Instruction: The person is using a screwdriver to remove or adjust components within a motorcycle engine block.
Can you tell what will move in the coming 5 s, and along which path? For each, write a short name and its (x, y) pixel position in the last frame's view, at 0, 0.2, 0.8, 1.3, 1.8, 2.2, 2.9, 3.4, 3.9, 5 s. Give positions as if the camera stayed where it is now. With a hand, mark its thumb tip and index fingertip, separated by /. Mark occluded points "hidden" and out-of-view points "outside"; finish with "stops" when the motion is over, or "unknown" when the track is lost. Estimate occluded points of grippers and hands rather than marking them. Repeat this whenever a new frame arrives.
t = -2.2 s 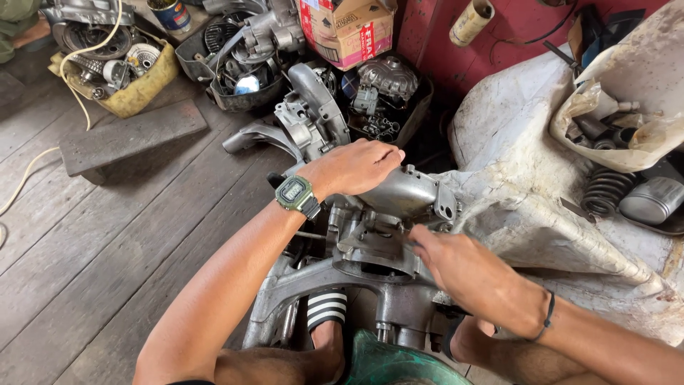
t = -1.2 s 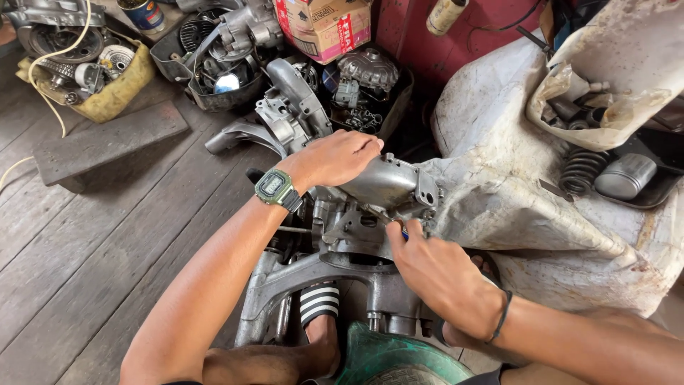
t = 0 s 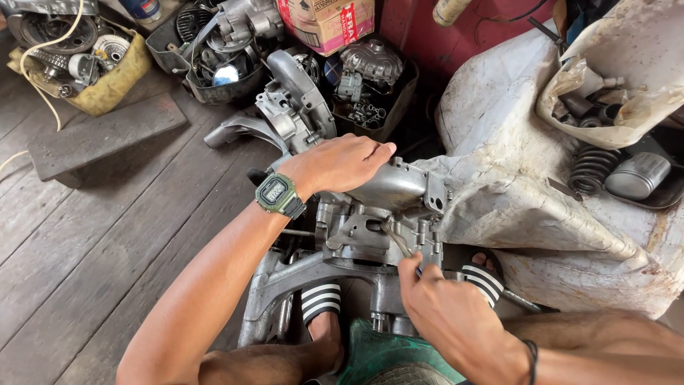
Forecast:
thin blue-handled tool (small brush or screwdriver): (407, 251) (417, 247) (410, 239) (426, 229) (402, 225) (404, 221) (429, 246) (421, 236) (422, 224) (457, 248)
left hand: (394, 144)/(354, 164) (394, 144)/(353, 164) (394, 142)/(354, 164) (394, 143)/(357, 161) (387, 140)/(379, 174) (388, 142)/(373, 178) (391, 142)/(363, 170) (393, 141)/(360, 165) (391, 141)/(362, 170) (389, 140)/(381, 174)
right hand: (426, 286)/(418, 256) (448, 281)/(437, 272) (461, 302)/(424, 244) (442, 253)/(450, 242) (419, 241)/(422, 242) (418, 236)/(418, 234) (441, 263)/(445, 263) (466, 266)/(442, 246) (464, 249)/(444, 240) (469, 268)/(467, 262)

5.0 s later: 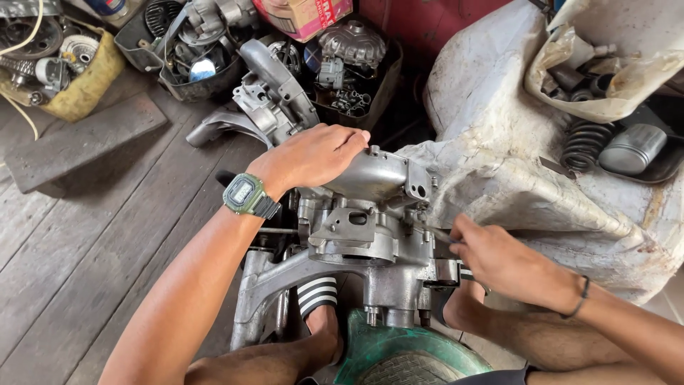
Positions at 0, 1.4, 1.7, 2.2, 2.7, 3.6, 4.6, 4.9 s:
thin blue-handled tool (small brush or screwdriver): (446, 237) (445, 226) (441, 211) (448, 222) (443, 247) (437, 256) (386, 227) (384, 229)
left hand: (363, 132)/(359, 168) (361, 132)/(364, 157) (361, 130)/(371, 145) (361, 134)/(370, 145) (366, 133)/(339, 169) (366, 133)/(336, 166) stops
right hand: (458, 258)/(456, 251) (452, 226)/(458, 240) (461, 218)/(465, 223) (457, 230)/(459, 236) (455, 248)/(461, 256) (448, 257)/(457, 268) (400, 238)/(414, 235) (396, 239)/(406, 235)

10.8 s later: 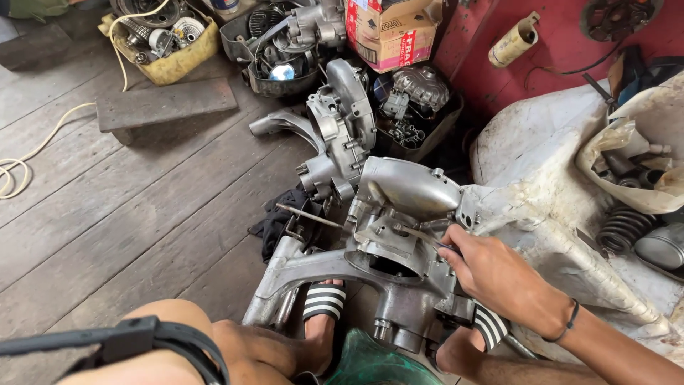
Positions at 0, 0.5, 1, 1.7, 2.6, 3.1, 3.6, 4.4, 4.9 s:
thin blue-handled tool (small brush or screwdriver): (430, 240) (422, 234) (422, 241) (426, 250) (414, 244) (412, 244) (429, 249) (438, 251) (432, 248)
right hand: (443, 255)/(450, 254) (429, 249)/(438, 245) (433, 253)/(440, 251) (438, 266)/(452, 267) (425, 259)/(437, 261) (427, 259)/(443, 269) (440, 258)/(461, 262) (453, 259)/(464, 262) (442, 257)/(458, 262)

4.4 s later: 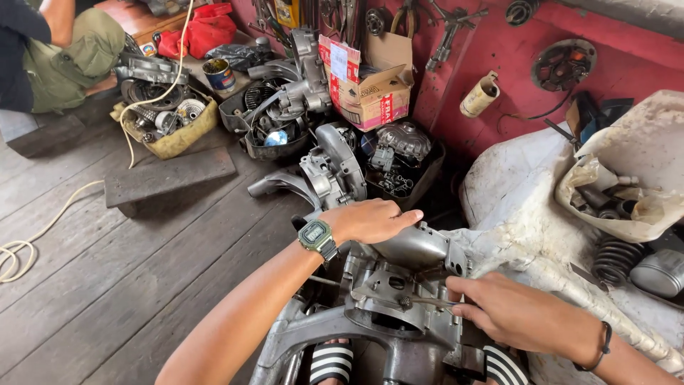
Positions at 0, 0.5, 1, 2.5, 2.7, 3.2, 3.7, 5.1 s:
thin blue-handled tool (small brush or screwdriver): (436, 303) (430, 301) (414, 297) (442, 302) (417, 299) (416, 299) (426, 298) (420, 302)
left hand: (423, 212)/(380, 226) (423, 212)/(379, 232) (422, 215)/(379, 232) (430, 233)/(381, 229) stops
right hand: (452, 311)/(463, 312) (441, 309)/(457, 313) (426, 309)/(435, 312) (457, 309)/(467, 312) (426, 306)/(444, 308) (426, 311)/(441, 312) (440, 315)/(450, 318) (427, 314)/(448, 314)

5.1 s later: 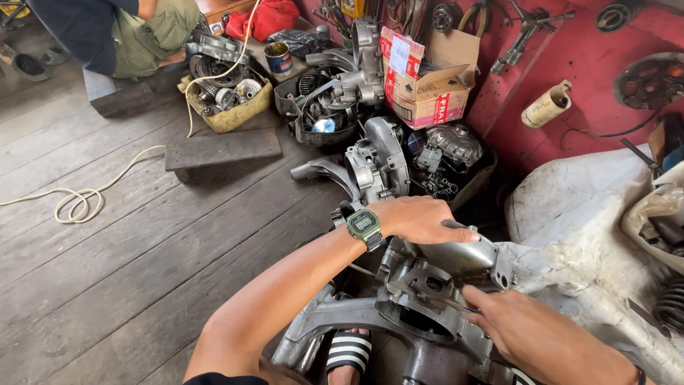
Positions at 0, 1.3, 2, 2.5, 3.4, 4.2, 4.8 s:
thin blue-handled tool (small brush or screwdriver): (457, 306) (442, 302) (450, 310) (446, 309) hidden hidden hidden
right hand: (463, 319)/(485, 324) (449, 314)/(461, 313) (461, 327)/(473, 322) (460, 326)/(459, 320) (471, 323)/(462, 320) (452, 318)/(460, 319) (465, 319)/(472, 325)

